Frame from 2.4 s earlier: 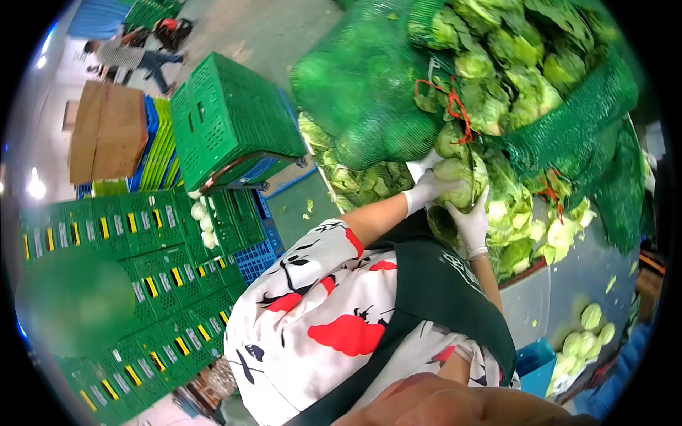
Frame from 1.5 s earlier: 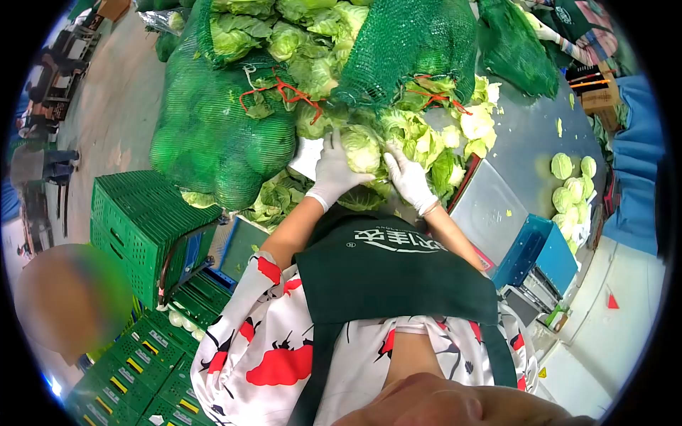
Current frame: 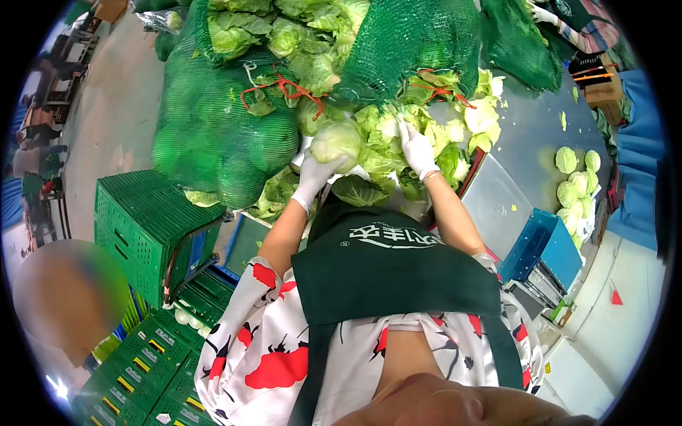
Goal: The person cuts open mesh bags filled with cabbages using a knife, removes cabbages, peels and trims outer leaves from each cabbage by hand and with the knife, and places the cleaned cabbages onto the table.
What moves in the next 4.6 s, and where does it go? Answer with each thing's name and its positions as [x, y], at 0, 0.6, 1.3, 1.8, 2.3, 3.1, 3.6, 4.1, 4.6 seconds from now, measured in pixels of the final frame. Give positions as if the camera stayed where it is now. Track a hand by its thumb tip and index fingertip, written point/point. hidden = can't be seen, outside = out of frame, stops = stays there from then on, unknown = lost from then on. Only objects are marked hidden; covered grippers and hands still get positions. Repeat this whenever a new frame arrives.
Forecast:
pale green cabbage: [337, 145] [338, 143] [340, 157] [339, 170] [362, 151] [362, 152] [354, 154] stops
knife: [402, 119] [353, 127] [364, 144] [407, 120] [419, 130] [371, 126] [387, 127] [371, 140] [374, 141]
left hand: [347, 159]/[315, 145] [356, 163]/[320, 145] [344, 177]/[311, 155] [342, 180]/[323, 151] [370, 177]/[336, 135] [371, 176]/[344, 134] [359, 180]/[333, 134] [365, 172]/[333, 133] [360, 174]/[333, 131]
right hand: [400, 126]/[402, 126] [355, 148]/[362, 130] [359, 157]/[367, 148] [394, 140]/[401, 136] [410, 143]/[427, 128] [374, 134]/[380, 123] [380, 137]/[393, 121] [371, 157]/[379, 142] [361, 156]/[377, 139]

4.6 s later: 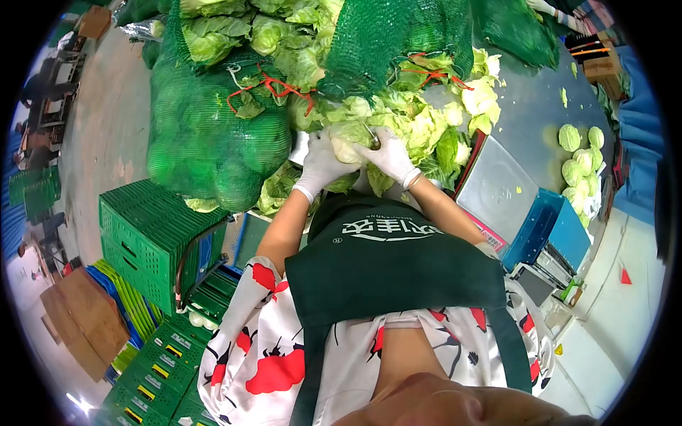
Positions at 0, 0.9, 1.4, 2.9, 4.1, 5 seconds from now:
pale green cabbage: [348, 143] [333, 152] [357, 143] [542, 131] [555, 172] [555, 172]
leafy green cabbage: hidden hidden hidden hidden [290, 17] [331, 17]
knife: [369, 132] [418, 106] [405, 124] [538, 164] [484, 156] [445, 129]
left hand: [357, 167]/[326, 125] [314, 144]/[326, 133] [358, 150]/[341, 118] [448, 138]/[461, 144] [229, 35]/[230, 28] [367, 34]/outside
right hand: [357, 149]/[372, 129] [405, 122]/[417, 115] [394, 130]/[404, 127] [564, 156]/[549, 136] [490, 131]/[481, 124] [432, 122]/[425, 121]

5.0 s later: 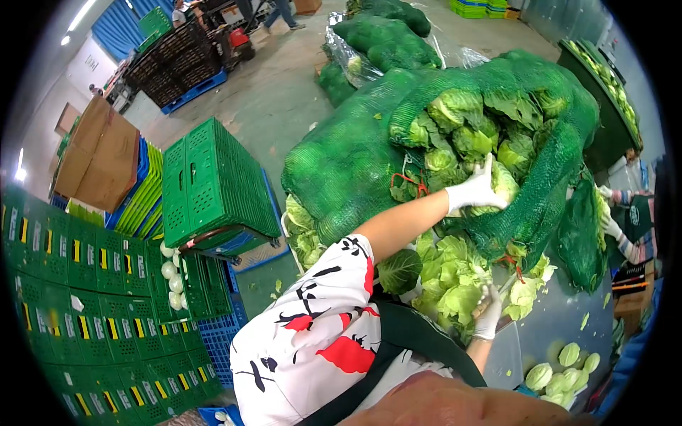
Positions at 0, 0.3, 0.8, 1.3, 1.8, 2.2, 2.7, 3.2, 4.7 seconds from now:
leafy green cabbage: [494, 186] [483, 186] [486, 180] [436, 193] [454, 269] [458, 270] [464, 267] [463, 265] [425, 255]
knife: [497, 295] [497, 298] [495, 305] [504, 341] [479, 280] [468, 285] [472, 286] [474, 280] [455, 267]
left hand: [503, 209]/[485, 154] [487, 209]/[460, 163] [488, 201]/[475, 150] [430, 219]/[395, 154] [436, 292]/[448, 245] [444, 296]/[454, 249] [450, 290]/[464, 248] [447, 290]/[461, 245] [418, 276]/[400, 239]
right hand: [492, 286]/[488, 283] [498, 287]/[487, 290] [494, 299]/[488, 295] [501, 335]/[498, 329] [468, 295]/[471, 290] [465, 300]/[470, 296] [471, 295]/[472, 294] [473, 289]/[476, 288] [453, 276]/[455, 276]

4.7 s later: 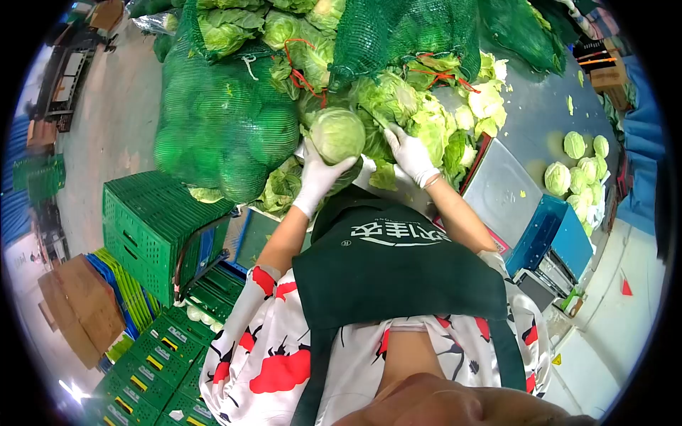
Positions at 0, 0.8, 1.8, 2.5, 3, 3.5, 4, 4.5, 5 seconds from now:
leafy green cabbage: [338, 135] [357, 130] [351, 147] [342, 146] [357, 142] stops
knife: [384, 122] [371, 111] [377, 102] [391, 129] [372, 125] [374, 129] [344, 135] [358, 95] [371, 105]
left hand: [349, 159]/[304, 137] [370, 154]/[325, 113] [350, 178]/[320, 131] [353, 159]/[314, 144] [371, 165]/[329, 127] [368, 172]/[340, 123] [368, 166]/[328, 131] [362, 174]/[335, 134] [361, 167]/[334, 128]
right hand: [386, 134]/[391, 130] [378, 123]/[384, 113] [377, 106]/[382, 101] [389, 139]/[391, 133] [378, 144]/[381, 126] [374, 137]/[381, 124] [355, 139]/[356, 116] [359, 106]/[371, 99] [370, 115]/[382, 113]

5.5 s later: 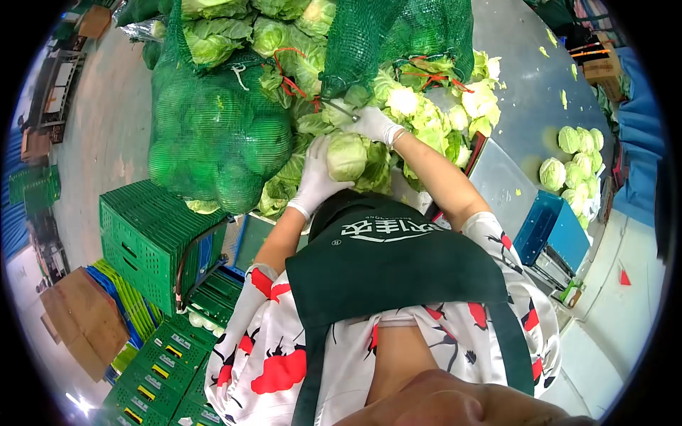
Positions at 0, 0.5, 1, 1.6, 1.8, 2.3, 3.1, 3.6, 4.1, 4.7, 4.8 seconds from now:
leafy green cabbage: [346, 157] [342, 160] [332, 156] [341, 149] [349, 151] [367, 143] [358, 145] [353, 146] [360, 134] [358, 136] [345, 137]
knife: [340, 109] [349, 116] [352, 121] hidden hidden hidden [426, 142] [399, 136] [370, 131] [398, 112] [404, 114]
left hand: [349, 181]/[327, 134] [346, 188]/[322, 138] [335, 175]/[312, 133] [350, 161]/[343, 116] [363, 161]/[361, 115] [400, 175]/[408, 137] [410, 186]/[417, 155] [354, 153]/[348, 122] [370, 159]/[339, 117] [364, 160]/[334, 122] [353, 156]/[326, 125]
right hand: [341, 131]/[356, 121] [343, 132]/[358, 133] [356, 137]/[358, 135] [365, 132]/[369, 129] [373, 135]/[381, 131] [399, 150]/[406, 150] [412, 162]/[416, 164] [419, 155]/[405, 166] [381, 149]/[387, 129] [402, 124]/[405, 117] [408, 121]/[406, 116]

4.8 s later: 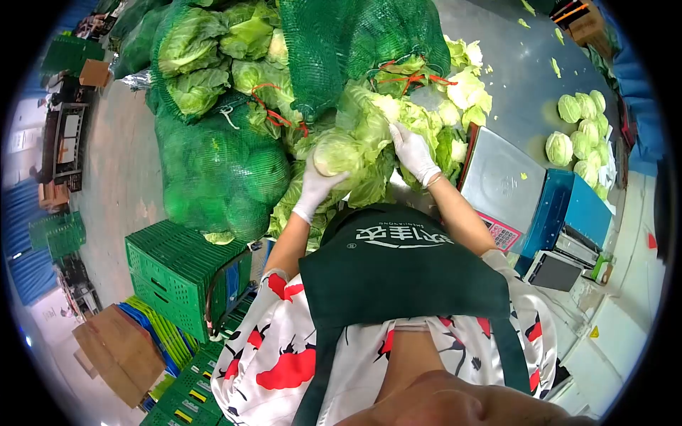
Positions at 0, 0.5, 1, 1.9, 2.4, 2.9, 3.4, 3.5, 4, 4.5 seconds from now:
leafy green cabbage: [337, 155] [327, 169] [324, 168] [335, 181] [343, 181] [339, 154] [345, 154] [340, 157] [311, 180] [353, 160]
knife: [388, 122] [338, 143] [395, 120] [417, 81] [368, 128] [344, 144] [357, 132] [372, 122] [384, 135] [398, 136]
left hand: [346, 172]/[318, 147] [326, 186]/[308, 153] [321, 195]/[301, 149] [300, 196]/[318, 167] [326, 187]/[330, 166] [354, 175]/[314, 144] [363, 174]/[325, 144] [355, 176]/[315, 147] [305, 178]/[322, 159] [319, 161]/[336, 141]
right hand: [391, 129]/[391, 123] [341, 171]/[355, 128] [381, 138]/[395, 125] [394, 110]/[395, 103] [359, 177]/[351, 145] [360, 163]/[365, 146] [361, 146]/[365, 128] [375, 133]/[377, 123] [379, 148]/[388, 128] [389, 177]/[393, 167]

